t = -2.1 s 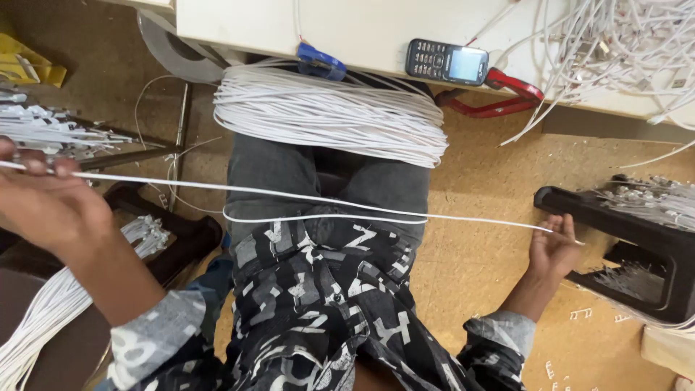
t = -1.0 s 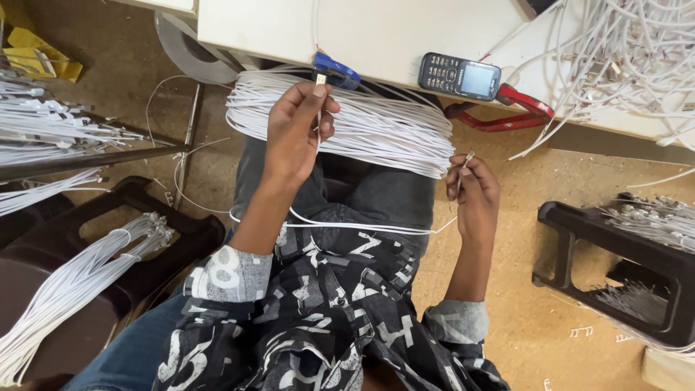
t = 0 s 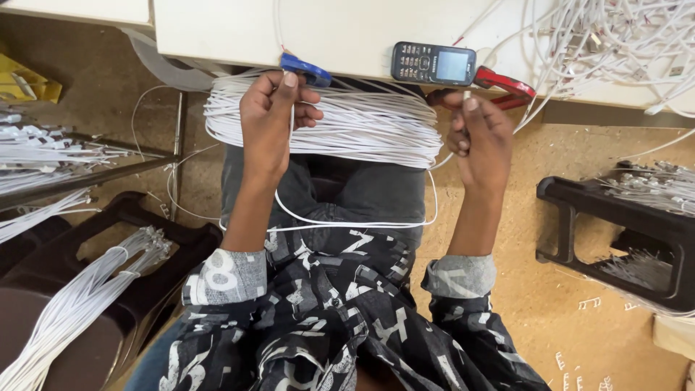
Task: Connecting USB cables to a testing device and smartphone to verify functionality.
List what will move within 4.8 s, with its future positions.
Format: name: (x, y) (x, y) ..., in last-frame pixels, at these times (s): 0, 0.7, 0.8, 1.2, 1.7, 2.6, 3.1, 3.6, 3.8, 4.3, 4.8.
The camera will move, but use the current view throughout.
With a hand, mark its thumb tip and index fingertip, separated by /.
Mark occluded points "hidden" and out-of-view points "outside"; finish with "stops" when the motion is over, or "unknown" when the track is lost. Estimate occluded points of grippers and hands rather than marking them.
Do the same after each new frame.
white USB cable: (353, 224) (352, 232) (362, 231) (371, 239) stops
left hand: (288, 73)/(299, 84) (291, 82)/(301, 92) (301, 82)/(310, 94) (309, 83)/(320, 95) (306, 85)/(317, 95) (309, 86)/(319, 95) (307, 85)/(319, 94) (308, 88)/(321, 95) (288, 86)/(320, 92) (303, 89)/(320, 95) (307, 87)/(322, 100)
right hand: (476, 99)/(458, 100) (463, 101)/(443, 106) (473, 101)/(452, 106) (485, 103)/(465, 111) (487, 96)/(461, 104) (483, 106)/(456, 110) (478, 111)/(459, 110) (474, 106)/(463, 107) (494, 104)/(462, 108) (478, 109)/(464, 110) (465, 152)/(450, 154)

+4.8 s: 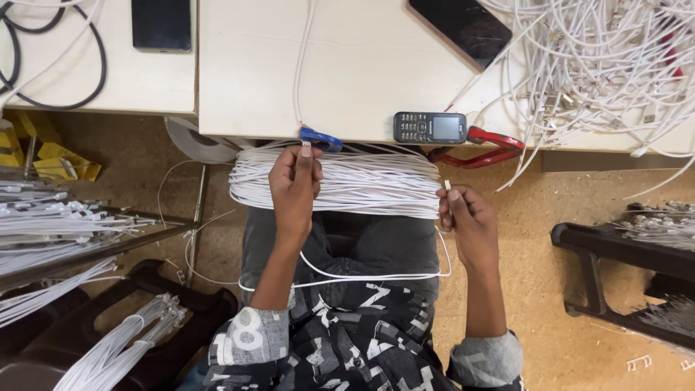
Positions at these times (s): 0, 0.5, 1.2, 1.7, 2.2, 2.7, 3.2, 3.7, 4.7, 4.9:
white USB cable: (371, 277) (371, 281) (369, 283) (370, 283) (371, 281) (370, 281) (370, 281) (420, 314) hidden hidden
white USB cable: (335, 280) (335, 280) (335, 280) (335, 280) (335, 280) (335, 280) (335, 280) (335, 280) (353, 282) (361, 254)
left hand: (306, 148)/(320, 157) (305, 150)/(319, 157) (305, 151)/(319, 158) (304, 149)/(318, 156) (296, 159)/(313, 156) (302, 160)/(317, 155) (310, 162)/(322, 172) (352, 224)/(363, 196) (376, 295)/(383, 281) (284, 271)/(290, 262)
right hand: (453, 193)/(440, 195) (456, 158)/(442, 160) (457, 153)/(446, 158) (459, 152)/(447, 158) (465, 157)/(442, 160) (457, 161)/(443, 160) (441, 190)/(428, 191) (468, 253)/(450, 266) (477, 245)/(459, 238) (597, 228)/(588, 234)

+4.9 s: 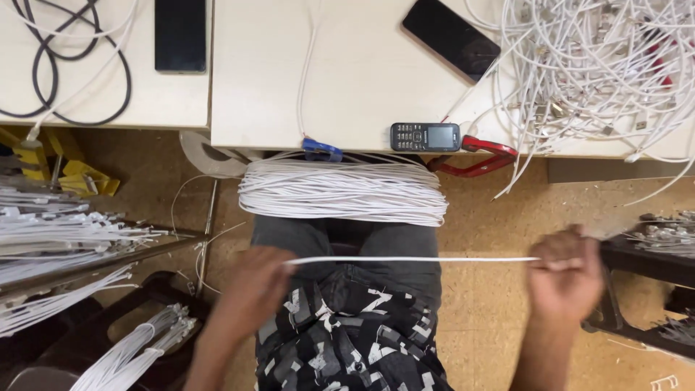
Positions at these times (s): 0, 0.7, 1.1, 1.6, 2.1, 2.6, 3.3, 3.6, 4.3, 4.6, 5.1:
white USB cable: (364, 258) (424, 274) (404, 328) (364, 335) (364, 336) (368, 335) (371, 336) (371, 336) (376, 337) stops
left hand: (289, 272)/(295, 264) (175, 255)/(180, 247) (205, 214)/(203, 197) (319, 178)/(340, 164) (316, 172)/(322, 170) (315, 166)/(319, 167) (313, 161)/(316, 165) (313, 160)/(318, 160) (312, 155)/(308, 160) (315, 161)/(319, 166) (314, 161)/(322, 168)
right hand: (596, 235)/(586, 241) outside (665, 270)/(660, 269) (437, 210)/(425, 206) (448, 208)/(432, 209) (442, 207)/(427, 210) (437, 208)/(424, 211) (435, 207)/(421, 210) (449, 193)/(439, 193) (461, 173)/(449, 177) (461, 164)/(449, 170)

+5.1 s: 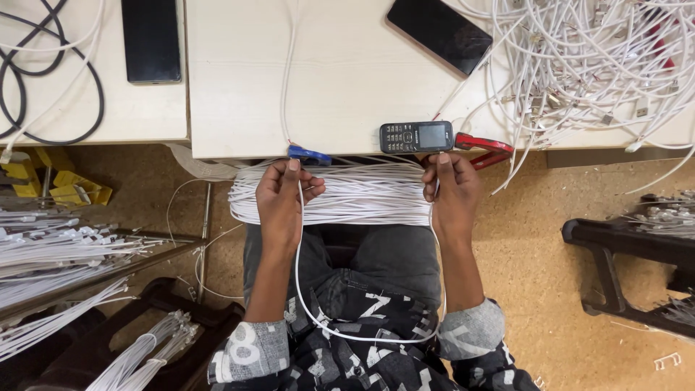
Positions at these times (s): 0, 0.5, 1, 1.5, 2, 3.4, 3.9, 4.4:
white USB cable: (369, 339) (368, 338) (369, 340) (369, 341) (370, 341) (370, 335) (368, 296) (337, 225)
left hand: (291, 162)/(300, 169) (293, 168)/(311, 169) (284, 174)/(300, 172) (283, 175)/(299, 173) (282, 176)/(300, 173) (292, 176)/(307, 180) (116, 228)/(129, 229) (141, 193)/(133, 193)
right hand: (445, 155)/(433, 162) (449, 156)/(433, 160) (462, 169)/(438, 168) (454, 174)/(438, 172) (446, 175)/(437, 171) (443, 176)/(431, 177) (650, 214)/(643, 218) (580, 192)/(586, 196)

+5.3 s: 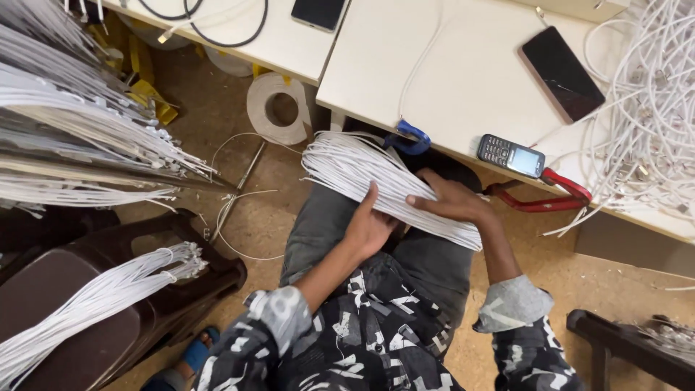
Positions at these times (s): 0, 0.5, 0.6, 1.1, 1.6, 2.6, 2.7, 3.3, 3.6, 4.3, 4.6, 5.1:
large bundle of white cables: (389, 193) (390, 187) (391, 184) (381, 191) (356, 240) (428, 227) (432, 222) (393, 239) stops
small bunch of white cables: (54, 192) (54, 192) (54, 192) (54, 192) (54, 192) (39, 105) (12, 86) outside outside (501, 145) (473, 182) (384, 213)
left hand: (372, 186)/(391, 186) (373, 171)/(381, 166) (375, 172)/(382, 167) (371, 179)/(380, 172) (339, 229)/(343, 213) (338, 217)/(359, 204) (338, 214)/(355, 202) (365, 299)/(370, 282) (43, 164)/outside (240, 43)/(266, 30) (230, 60)/(256, 64) (150, 120)/(160, 124)
right hand: (406, 198)/(418, 175) (398, 158)/(399, 157) (398, 158)/(395, 155) (386, 170)/(382, 169) (394, 231)/(384, 222) (10, 80)/outside outside unknown

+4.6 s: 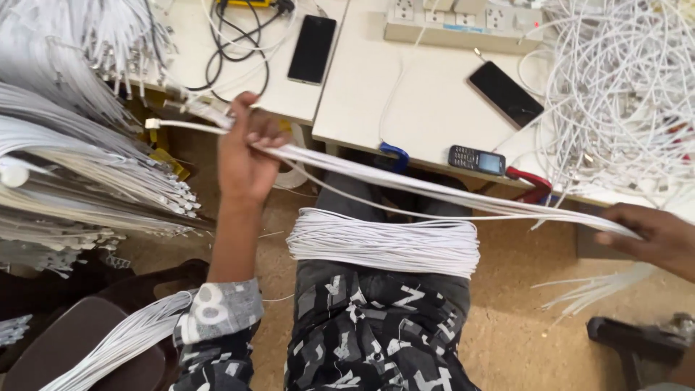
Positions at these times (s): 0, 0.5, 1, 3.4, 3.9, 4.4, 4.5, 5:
small bunch of white cables: (456, 195) (386, 230) (370, 237) hidden hidden hidden hidden hidden
tied bundle of white cables: (103, 353) (103, 353) (103, 353) (103, 353) (103, 353) (103, 353) (103, 353) (150, 329)
left hand: (232, 103)/(251, 104) (170, 165)/(179, 166) (224, 207)/(227, 209) unknown
right hand: (599, 239)/(602, 231) (512, 262)/(507, 244) (445, 262)/(448, 244) (472, 242)/(461, 244) (461, 233)/(458, 236) stops

